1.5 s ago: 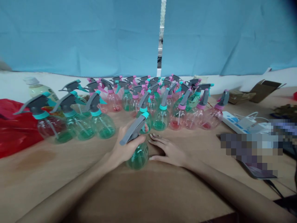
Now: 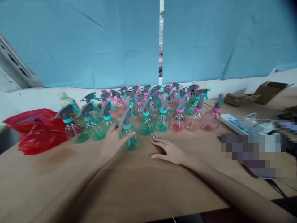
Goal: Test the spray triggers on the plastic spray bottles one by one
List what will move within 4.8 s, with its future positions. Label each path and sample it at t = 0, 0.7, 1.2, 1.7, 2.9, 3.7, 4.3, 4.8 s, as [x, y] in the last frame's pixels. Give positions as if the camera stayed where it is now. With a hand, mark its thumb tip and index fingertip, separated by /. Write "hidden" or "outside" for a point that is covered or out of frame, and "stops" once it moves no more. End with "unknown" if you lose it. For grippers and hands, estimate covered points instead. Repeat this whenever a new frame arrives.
green spray bottle with grey trigger head: [129, 132] [128, 121] stops
green spray bottle with grey trigger head: [147, 119] [147, 119] [147, 119] [147, 119] [147, 119] [147, 119] [148, 121] [151, 141]
left hand: [133, 132]/[127, 128] [133, 122]/[125, 117] [149, 152]/[151, 145] [177, 178]/[180, 164] [188, 193]/[192, 173] [148, 121]/[142, 114] [151, 122]/[144, 119] [156, 146]/[144, 140]
right hand: [154, 159]/[152, 142] [155, 159]/[152, 142] [152, 154]/[149, 142] [160, 155]/[155, 144] [159, 156]/[159, 144] [169, 154]/[168, 142] [173, 151]/[171, 143] [166, 158]/[165, 146]

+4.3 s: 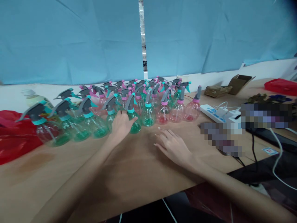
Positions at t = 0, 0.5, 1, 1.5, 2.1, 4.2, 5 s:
green spray bottle with grey trigger head: [133, 116] [135, 136] [136, 146] [132, 143] [129, 141] hidden [129, 139]
left hand: [136, 117]/[129, 115] [140, 140]/[129, 136] [138, 153]/[128, 141] [141, 133]/[138, 121] [135, 133]/[139, 125] unknown
right hand: [157, 143]/[156, 136] [151, 150]/[151, 139] [141, 173]/[138, 139] [134, 171]/[132, 135] [158, 142]/[154, 135] [150, 139]/[146, 134] [150, 139]/[146, 134]

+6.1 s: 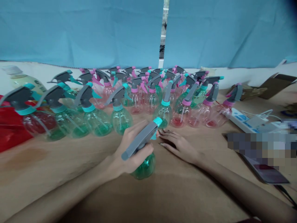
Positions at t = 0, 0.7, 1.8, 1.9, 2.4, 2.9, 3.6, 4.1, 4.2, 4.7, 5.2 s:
green spray bottle with grey trigger head: [142, 154] [142, 152] [143, 146] stops
left hand: [150, 143]/[151, 143] [153, 140]/[155, 136] [151, 134]/[153, 126] [151, 134]/[152, 127] [148, 133]/[146, 133] [149, 133]/[149, 129] [149, 133]/[149, 129] [149, 133]/[150, 127] [149, 132]/[148, 131] [147, 133]/[150, 131] [149, 130]/[149, 127]

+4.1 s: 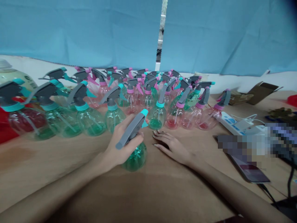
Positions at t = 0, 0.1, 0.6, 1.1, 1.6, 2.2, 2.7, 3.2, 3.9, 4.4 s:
green spray bottle with grey trigger head: [134, 146] [133, 146] [132, 147] [133, 146] [133, 145] [133, 145] [133, 145] [135, 146] [135, 137] [132, 123]
left hand: [142, 133]/[144, 128] [142, 133]/[142, 131] [141, 133]/[143, 131] [142, 130]/[143, 128] [142, 131]/[144, 127] [144, 129]/[144, 129] [144, 128]/[143, 130] [143, 129]/[141, 131] [147, 117]/[145, 112] [128, 140]/[123, 117]
right hand: [157, 147]/[152, 137] [157, 146]/[152, 137] [157, 147]/[152, 137] [157, 146]/[152, 138] [157, 147]/[152, 137] [157, 147]/[152, 137] [157, 147]/[152, 137] [157, 147]/[152, 138] [128, 160]/[141, 133] [135, 132]/[141, 120]

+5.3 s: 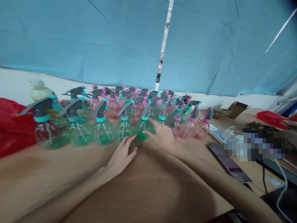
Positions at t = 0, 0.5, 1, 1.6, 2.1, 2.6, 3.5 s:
green spray bottle with grey trigger head: [161, 121] [160, 123] [162, 128] [161, 158] [145, 151] [147, 147] [147, 147]
left hand: [135, 148]/[138, 136] [142, 151]/[146, 147] [156, 141]/[156, 137] [174, 145]/[173, 132] [150, 139]/[157, 127] [152, 137]/[158, 130] [154, 137]/[158, 128]
right hand: [145, 131]/[150, 120] [161, 126]/[168, 118] [158, 131]/[166, 125] [152, 173]/[160, 150] [160, 153]/[156, 146] [159, 151]/[156, 141] [159, 151]/[156, 141]

